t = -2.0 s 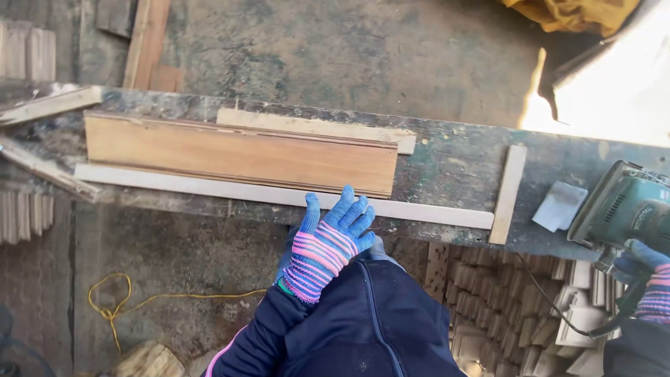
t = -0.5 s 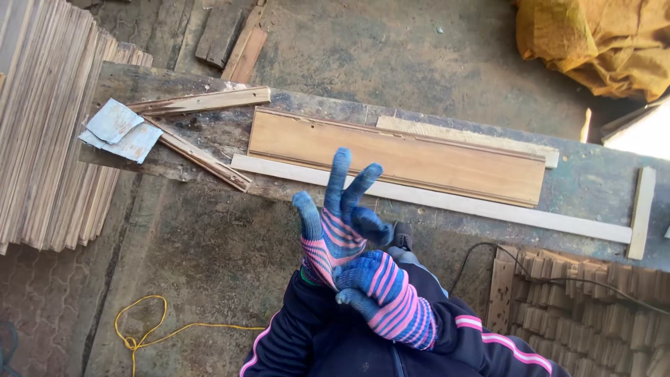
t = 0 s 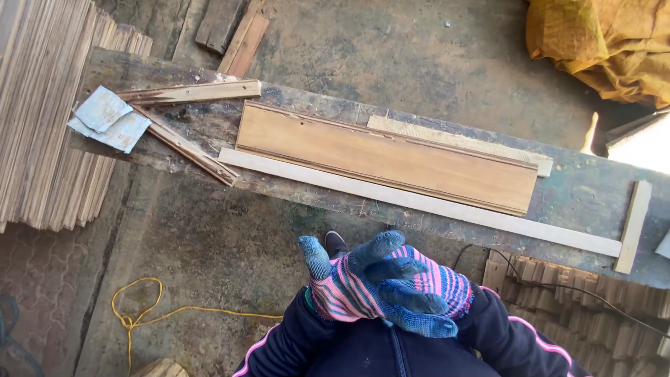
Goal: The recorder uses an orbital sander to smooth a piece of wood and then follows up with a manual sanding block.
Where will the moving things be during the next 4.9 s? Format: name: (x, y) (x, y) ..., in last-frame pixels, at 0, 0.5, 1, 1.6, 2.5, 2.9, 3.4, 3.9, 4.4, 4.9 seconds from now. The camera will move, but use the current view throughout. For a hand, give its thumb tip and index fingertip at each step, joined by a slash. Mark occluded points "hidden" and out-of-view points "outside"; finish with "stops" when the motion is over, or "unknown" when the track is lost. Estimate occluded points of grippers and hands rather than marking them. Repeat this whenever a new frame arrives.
left hand: (297, 240)/(386, 237) (348, 262)/(437, 256) (308, 261)/(355, 175) (338, 216)/(401, 193) (396, 188)/(360, 146) (352, 177)/(345, 147) (340, 177)/(333, 153) (355, 190)/(327, 177) (257, 192)/(311, 163) (335, 229)/(352, 166)
right hand: (403, 265)/(386, 283) (406, 245)/(421, 233) (393, 273)/(389, 259) (363, 294)/(365, 288) (383, 240)/(378, 228) (364, 244)/(354, 229) (350, 249)/(342, 229) (321, 277)/(314, 264) (335, 258)/(335, 259) (475, 250)/(421, 189)

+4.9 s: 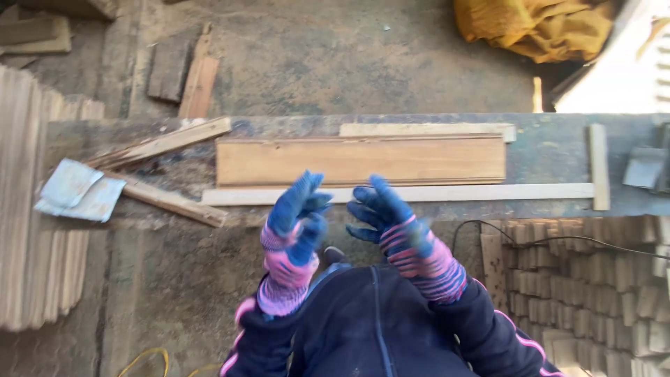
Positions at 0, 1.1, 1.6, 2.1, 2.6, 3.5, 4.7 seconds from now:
left hand: (297, 235)/(303, 174) (568, 216)/(569, 207) outside (638, 211)/(655, 174) (610, 183)/(634, 166) (588, 187)/(587, 188) (643, 274)/(642, 266)
right hand: (430, 222)/(374, 181) outside/(610, 110) outside (645, 134)/(606, 117) (605, 119)/(588, 112) (668, 59)/outside outside

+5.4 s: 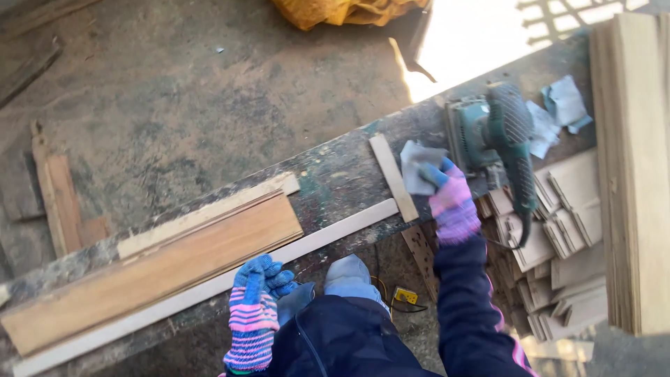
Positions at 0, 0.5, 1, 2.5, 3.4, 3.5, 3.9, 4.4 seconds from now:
folded pale blue sandpaper: (421, 168) (299, 282) (193, 320) (177, 244) (206, 238) (151, 259) (149, 250) (155, 257)
left hand: (255, 270)/(262, 261) (276, 297)/(281, 268) (183, 336)/(188, 329) (130, 276)/(111, 236) (134, 272)/(118, 234) (132, 274)/(116, 235) (126, 273)/(109, 238) (126, 274)/(110, 241)
right hand: (424, 171)/(423, 161) (325, 273)/(317, 259) (205, 328)/(234, 281) (174, 265)/(173, 239) (214, 261)/(219, 261) (156, 276)/(148, 256) (155, 269)/(160, 252) (172, 257)/(178, 245)

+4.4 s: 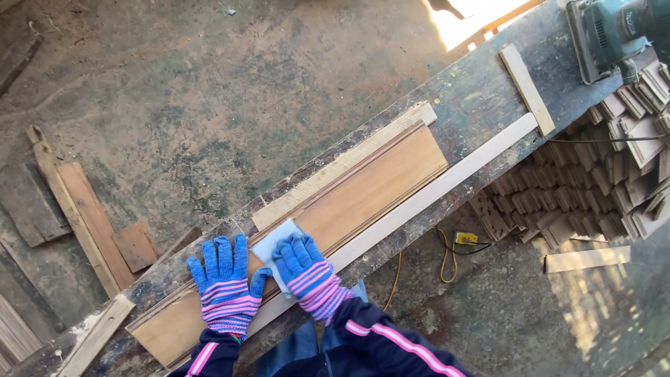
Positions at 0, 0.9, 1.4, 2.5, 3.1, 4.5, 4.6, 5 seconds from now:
grooved wooden plank: (293, 243) (332, 210) (314, 214) (318, 214) (326, 214) (319, 222) stops
folded pale blue sandpaper: (278, 249) (382, 121) (367, 86) (343, 119) (316, 212) (321, 219) (336, 184) (338, 195)
left hand: (268, 272)/(238, 237) (294, 253)/(277, 251) (330, 239)/(303, 211) (322, 234)/(305, 219) (318, 238)/(284, 224) stops
right hand: (300, 244)/(302, 229) (383, 146)/(377, 128) (361, 119)/(358, 106) (353, 133)/(344, 113) (333, 201)/(323, 189) (335, 235)/(321, 224) (348, 196)/(335, 180) (354, 203)/(341, 188)

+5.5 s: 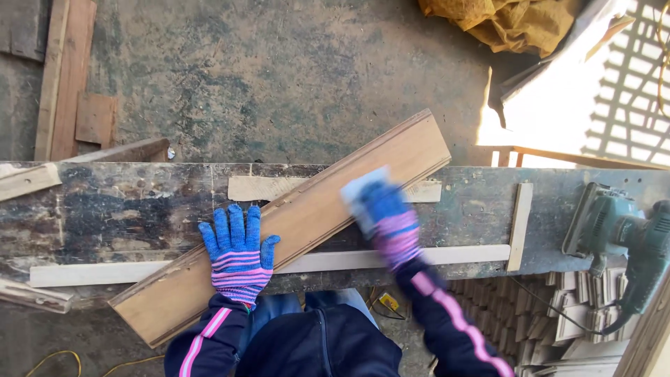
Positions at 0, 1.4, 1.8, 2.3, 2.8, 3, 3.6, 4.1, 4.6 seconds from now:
grooved wooden plank: (285, 226) (284, 232) (277, 231) (274, 235) (274, 232) (273, 234) (262, 232) stops
folded pale blue sandpaper: (364, 193) (268, 236) (252, 253) (242, 256) (264, 240) (386, 174) (359, 190) (287, 225) (315, 191)
left hand: (275, 238)/(251, 205) (221, 267)/(178, 239) (219, 265)/(178, 238) (220, 265)/(179, 238) (222, 264)/(179, 236) (219, 264)/(177, 236) (216, 262)/(173, 235) (213, 258)/(173, 231) (210, 259)/(175, 232)
right hand: (361, 213)/(361, 197) (284, 254)/(268, 233) (270, 261)/(267, 237) (253, 283)/(235, 268) (288, 242)/(279, 222) (372, 190)/(374, 188) (360, 204)/(352, 188) (277, 244)/(281, 221) (310, 229)/(311, 202)

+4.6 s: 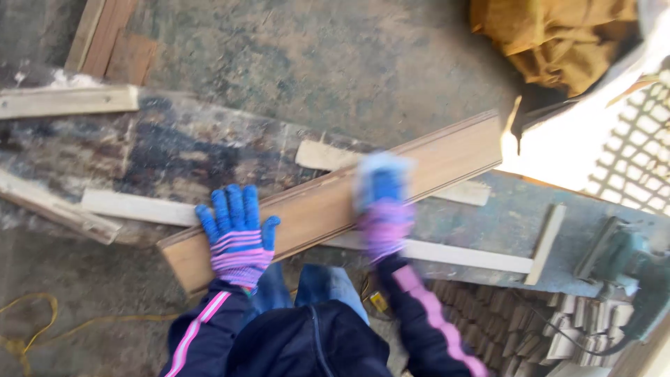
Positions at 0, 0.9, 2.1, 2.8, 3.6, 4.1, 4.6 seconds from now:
grooved wooden plank: (335, 201) (330, 206) (348, 182) (342, 193) (339, 197) (364, 181) (353, 190)
folded pale blue sandpaper: (382, 174) (502, 124) (468, 154) (459, 159) (511, 115) (471, 125) (466, 140)
left hand: (275, 221)/(247, 187) (278, 223)/(250, 190) (277, 211)/(249, 177) (281, 214)/(253, 180) (284, 220)/(257, 186) (290, 212)/(261, 177) (254, 238)/(207, 193)
right hand: (369, 210)/(377, 184) (488, 142)/(492, 126) (461, 164)/(466, 148) (470, 164)/(468, 161) (501, 120)/(496, 120) (450, 147)/(454, 136) (464, 145)/(469, 141)

